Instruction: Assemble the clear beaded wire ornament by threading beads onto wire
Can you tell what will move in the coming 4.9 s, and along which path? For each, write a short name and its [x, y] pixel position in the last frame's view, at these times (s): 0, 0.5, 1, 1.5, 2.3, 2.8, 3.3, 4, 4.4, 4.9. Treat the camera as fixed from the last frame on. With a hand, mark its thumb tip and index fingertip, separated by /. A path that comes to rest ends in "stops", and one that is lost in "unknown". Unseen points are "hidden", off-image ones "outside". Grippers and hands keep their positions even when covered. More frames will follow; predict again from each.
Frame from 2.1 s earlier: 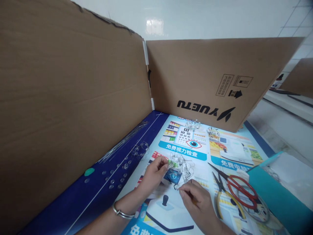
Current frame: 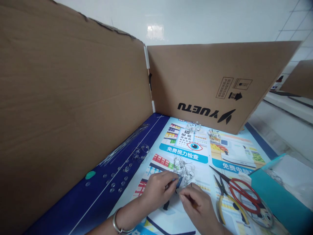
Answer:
left hand: [176, 181]/[179, 181] [173, 175]/[172, 182] [169, 171]/[170, 173] [166, 172]/[170, 173] [170, 169]/[170, 175] [170, 169]/[170, 176] [168, 165]/[169, 171] [168, 165]/[169, 169] [169, 166]/[170, 169] [170, 166]/[171, 172]

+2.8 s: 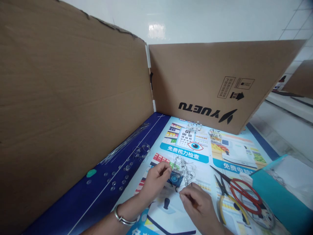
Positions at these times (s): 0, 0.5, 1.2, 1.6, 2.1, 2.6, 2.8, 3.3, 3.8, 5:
left hand: [171, 168]/[170, 175] [169, 165]/[169, 170] [169, 164]/[170, 168] [169, 165]/[170, 169] [171, 166]/[171, 171] [172, 167]/[172, 172] [173, 167]/[172, 174] [173, 169]/[172, 176] [181, 182]/[182, 191] [180, 187]/[179, 183]
right hand: [184, 194]/[182, 201] [184, 194]/[182, 200] [184, 194]/[182, 201] [184, 194]/[182, 200] [184, 193]/[182, 200] [184, 194]/[182, 200] [184, 193]/[182, 200] [184, 192]/[182, 198] [186, 190]/[183, 187] [191, 184]/[191, 190]

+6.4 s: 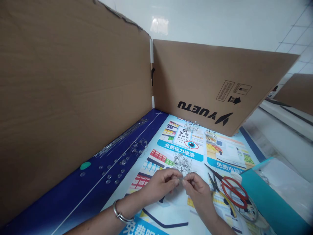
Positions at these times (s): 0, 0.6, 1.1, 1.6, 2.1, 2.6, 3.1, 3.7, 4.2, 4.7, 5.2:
left hand: [179, 180]/[182, 179] [177, 177]/[177, 164] [174, 173]/[176, 176] [175, 171]/[175, 174] [184, 183]/[181, 187] [179, 182]/[180, 186] [177, 181]/[178, 185] [177, 180]/[178, 186] [177, 181]/[178, 186] [177, 182]/[177, 187] [175, 180]/[176, 185]
right hand: [184, 180]/[186, 184] [194, 171]/[194, 178] [197, 172]/[194, 179] [190, 175]/[195, 178] [188, 177]/[190, 184] [185, 179]/[187, 184] [191, 173]/[197, 182] [196, 172]/[200, 169] [191, 178]/[188, 170] [189, 181]/[183, 172] [188, 181]/[187, 170]

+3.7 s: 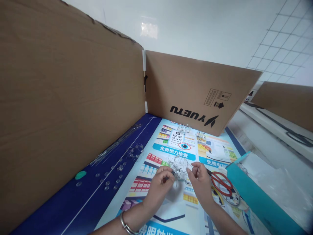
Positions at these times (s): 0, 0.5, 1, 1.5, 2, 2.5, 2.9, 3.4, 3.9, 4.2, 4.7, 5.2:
right hand: [190, 169]/[192, 166] [185, 175]/[182, 169] [184, 178]/[178, 171] [182, 178]/[182, 169] [181, 181]/[183, 166] [181, 183]/[176, 174] [182, 182]/[177, 181] [185, 176]/[186, 176] [188, 171]/[186, 170] [192, 168]/[191, 169] [184, 179]/[180, 179] [180, 185]/[176, 179]

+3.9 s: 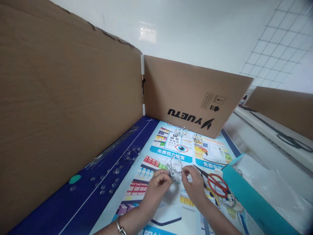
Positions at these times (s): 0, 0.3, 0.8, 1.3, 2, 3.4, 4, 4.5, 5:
left hand: [170, 181]/[171, 186] [168, 177]/[169, 183] [170, 178]/[171, 183] [172, 178]/[172, 185] [170, 175]/[168, 180] [173, 186]/[175, 191] [170, 183]/[172, 187] [175, 184]/[180, 186] [176, 186]/[180, 190]
right hand: [185, 172]/[183, 172] [189, 170]/[188, 171] [180, 181]/[177, 181] [177, 187]/[172, 181] [191, 173]/[186, 170] [178, 182]/[179, 186] [181, 177]/[182, 181] [181, 178]/[176, 167] [182, 180]/[175, 169]

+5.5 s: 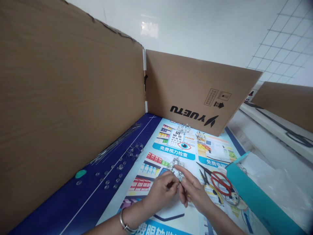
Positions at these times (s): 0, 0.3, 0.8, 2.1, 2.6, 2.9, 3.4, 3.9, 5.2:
left hand: [175, 183]/[177, 189] [172, 182]/[175, 186] [171, 181]/[174, 184] [170, 176]/[175, 172] [170, 175]/[174, 169] [171, 176]/[175, 171] [170, 177]/[174, 173] [170, 179]/[174, 171] [169, 178]/[170, 170]
right hand: [182, 177]/[176, 167] [181, 178]/[177, 169] [182, 177]/[180, 177] [180, 177]/[176, 172] [180, 178]/[175, 171] [180, 179]/[175, 173] [180, 179]/[175, 173] [178, 178]/[176, 176] [178, 184]/[174, 168]

